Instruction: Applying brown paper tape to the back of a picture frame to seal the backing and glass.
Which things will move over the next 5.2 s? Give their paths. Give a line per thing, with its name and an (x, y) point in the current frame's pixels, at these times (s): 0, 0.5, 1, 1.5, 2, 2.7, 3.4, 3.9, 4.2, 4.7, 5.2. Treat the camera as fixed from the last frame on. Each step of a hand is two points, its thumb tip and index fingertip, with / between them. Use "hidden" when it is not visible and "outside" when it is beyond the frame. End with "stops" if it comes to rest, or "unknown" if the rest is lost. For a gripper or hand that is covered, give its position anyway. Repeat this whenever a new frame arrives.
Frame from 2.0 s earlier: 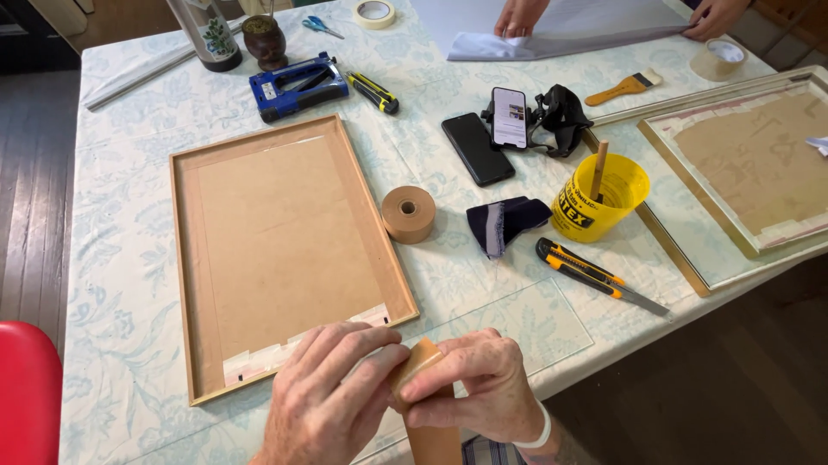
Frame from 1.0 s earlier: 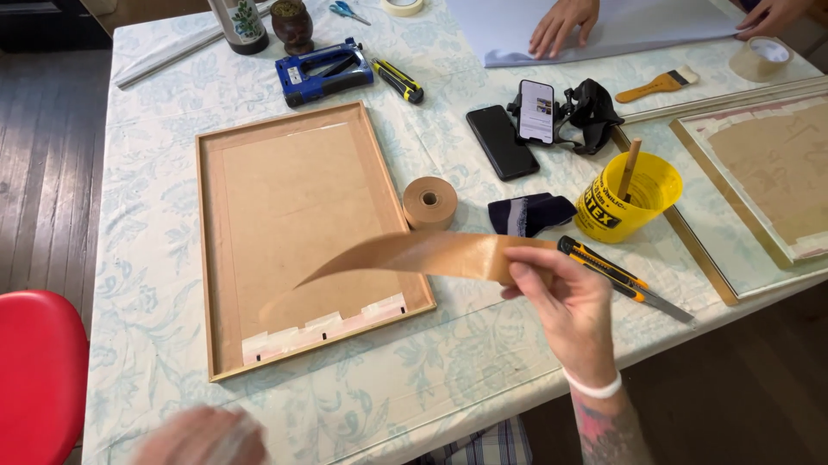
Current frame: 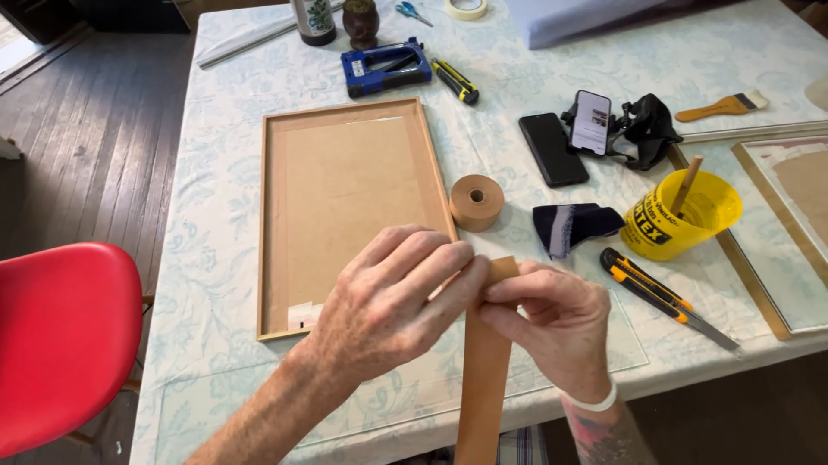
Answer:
strip of brown paper tape: (485, 368) (484, 381) (424, 367) (402, 378) (374, 386) (507, 375) (515, 375) stops
foam brush with wooden handle: (682, 194) (682, 194) (682, 194) (682, 194) (682, 194) (682, 194) (699, 205) (706, 220) (729, 216) (745, 217) (618, 352)
yellow plastic container: (679, 214) (679, 214) (679, 214) (679, 214) (679, 214) (679, 214) (679, 231) (677, 240) (680, 240) (689, 236) (687, 228)
left hand: (471, 266)/(478, 263) (443, 279)/(444, 274) (306, 304)/(299, 305) (272, 407)/(289, 390) (555, 251)/(573, 242) (692, 253)/(653, 167) (679, 256)/(684, 181) (677, 258)/(701, 195) (681, 254)/(700, 192) (689, 249)/(689, 189) (683, 255)/(661, 184)
right hand: (475, 312)/(489, 299) (493, 350)/(504, 328) (515, 408)/(509, 384) (481, 361)/(471, 344) (483, 351)/(488, 352) (539, 333)/(547, 327) (689, 209)/(708, 205) (705, 219)/(713, 230) (722, 198)/(752, 215) (749, 204)/(757, 210) (543, 381)/(594, 376)

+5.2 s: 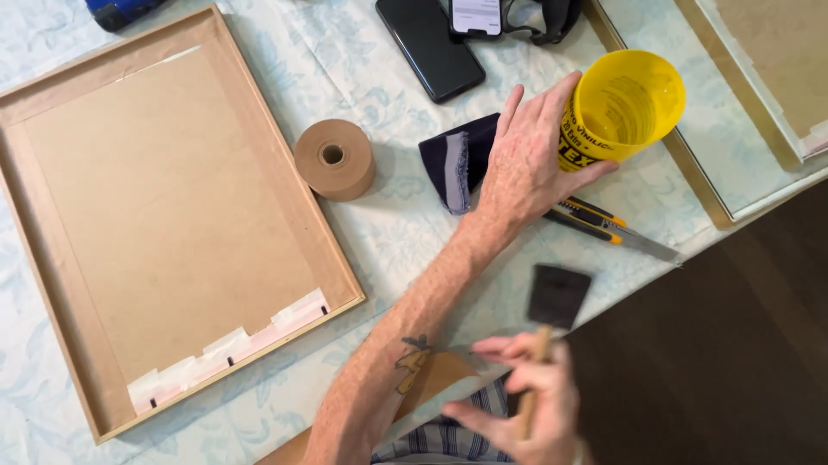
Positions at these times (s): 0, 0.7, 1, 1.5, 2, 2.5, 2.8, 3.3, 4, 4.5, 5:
strip of brown paper tape: (433, 382) (370, 420) (342, 436) (336, 412) (331, 422) (284, 439) (281, 441) (316, 418) (271, 447) (300, 430) (269, 439)
foam brush with wooden handle: (543, 342) (493, 342) (473, 341) (436, 345) (339, 418) (324, 416) (317, 436) (460, 355) outside (436, 374) outside
yellow plastic container: (617, 111) (603, 128) stops
left hand: (613, 169)/(576, 78) (534, 335)/(571, 279) outside (305, 449)/(307, 439) (297, 453)/(295, 452) outside outside outside outside outside outside
right hand: (460, 402)/(518, 384) (461, 361)/(494, 332) (420, 371)/(446, 387) (403, 365)/(410, 382) (354, 421)/(337, 404) (324, 412)/(326, 408) (312, 444)/(316, 429) (456, 352)/(462, 344) outside/(279, 464) (430, 375)/(438, 368) outside

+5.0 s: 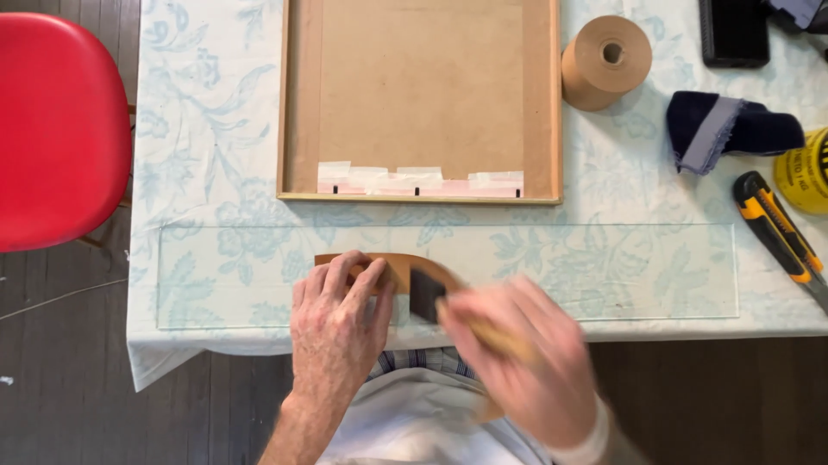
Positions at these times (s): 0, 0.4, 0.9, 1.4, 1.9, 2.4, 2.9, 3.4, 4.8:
strip of brown paper tape: (420, 265) (448, 271) (449, 271) (455, 271) (450, 274) (453, 284) (455, 278) (450, 274) (444, 285)
foam brush with wooden handle: (459, 318) (548, 270) (635, 269) (738, 283) (747, 277) (378, 271) (268, 279) (306, 270) outside
left hand: (385, 281)/(382, 266) (383, 281)/(379, 266) (470, 311)/(505, 291) (545, 322)/(534, 286) (531, 318)/(532, 298) (525, 321)/(529, 306) (522, 331)/(536, 322) (527, 324)/(531, 303) (547, 339)/(536, 305)
right hand: (451, 323)/(462, 316) (540, 263)/(547, 266) (620, 262)/(625, 270) (709, 268)/(701, 276) (729, 257)/(717, 261) (369, 286)/(404, 261) (238, 313)/(268, 292) (295, 287)/(328, 262) outside

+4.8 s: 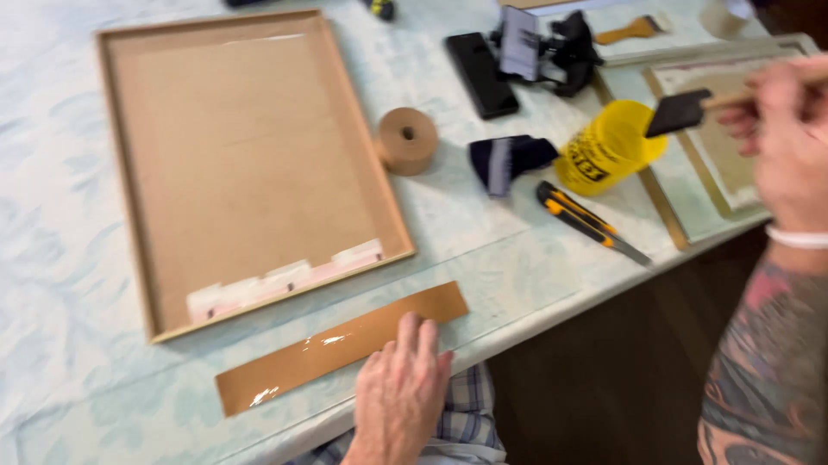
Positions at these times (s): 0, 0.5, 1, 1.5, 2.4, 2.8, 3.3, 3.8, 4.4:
strip of brown paper tape: (344, 346) (363, 337) (371, 320) (378, 319) (334, 328) (328, 317) (287, 277) stops
foam brush with wooden handle: (731, 99) (626, 116) (626, 116) (626, 116) hidden hidden hidden hidden hidden
left hand: (449, 356)/(427, 331) (430, 323)/(435, 333) (433, 320)/(417, 338) (411, 340)/(391, 346) (306, 372)/(245, 349) (198, 391)/(148, 332) (173, 317)/(143, 255) (175, 315)/(162, 264) (177, 314)/(165, 265)
right hand: (768, 75)/(746, 83) (626, 112)/(653, 106) (462, 321)/(483, 295) (470, 329)/(468, 311) (404, 310)/(403, 286) (443, 234)/(446, 226) (403, 242)/(409, 237) (404, 245)/(411, 242) (405, 250)/(412, 242)

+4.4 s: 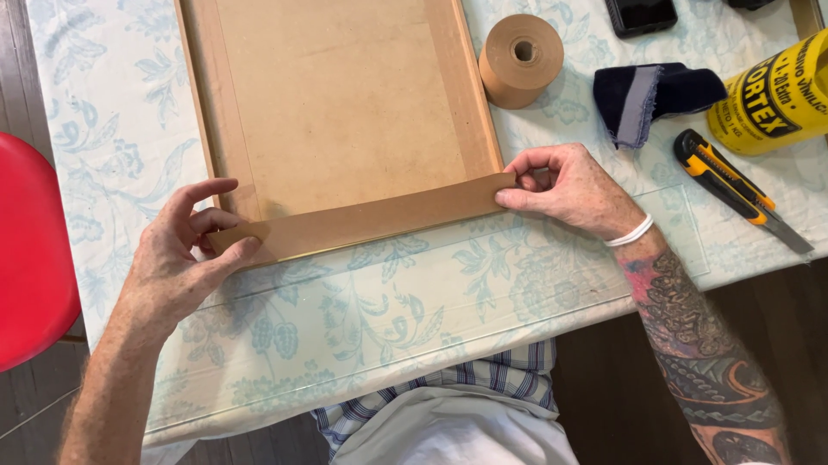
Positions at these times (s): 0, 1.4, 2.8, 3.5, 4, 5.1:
strip of brown paper tape: (365, 221) (368, 225) (382, 226) (390, 220) (368, 235) (378, 226)
left hand: (252, 244)/(239, 189) (249, 248)/(240, 195) (249, 259)/(241, 202) (241, 279)/(232, 269) (246, 279)/(239, 275) (226, 274)/(229, 277)
right hand: (497, 200)/(506, 191) (509, 206)/(520, 178) (527, 200)/(538, 173) (542, 196)/(551, 165) (527, 201)/(536, 179) (533, 200)/(547, 175)

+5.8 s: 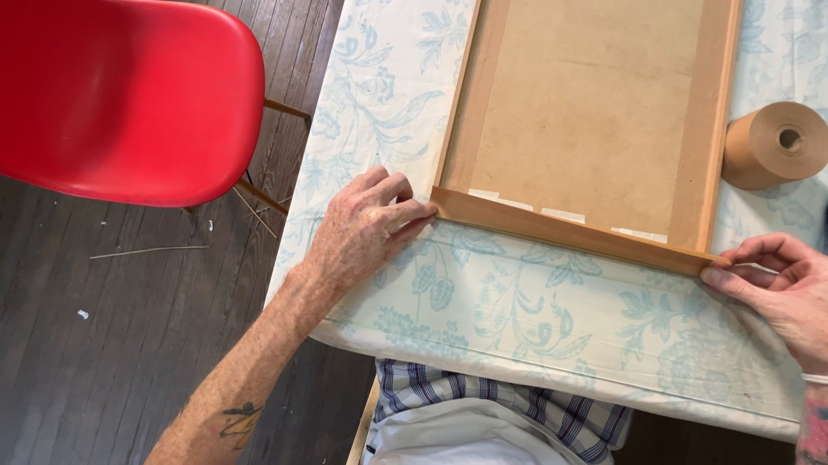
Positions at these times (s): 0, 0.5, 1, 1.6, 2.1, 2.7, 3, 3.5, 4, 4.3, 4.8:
left hand: (431, 214)/(433, 212) (437, 229)/(436, 209) (489, 257)/(486, 221) (491, 222)/(485, 233) (494, 222)/(481, 237) (488, 225)/(488, 232) (560, 248)/(564, 252) (577, 245)/(569, 258) (555, 243)/(556, 251) (491, 234)/(495, 227) (443, 226)/(450, 189)
right hand: (714, 277)/(740, 259) (709, 290)/(728, 277) (527, 281)/(521, 249) (539, 239)/(534, 242) (540, 242)/(536, 246) (643, 266)/(641, 270) (653, 264)/(653, 263) (654, 258)/(649, 266) (693, 265)/(688, 272) (696, 295)/(716, 282) (728, 282)/(728, 248)

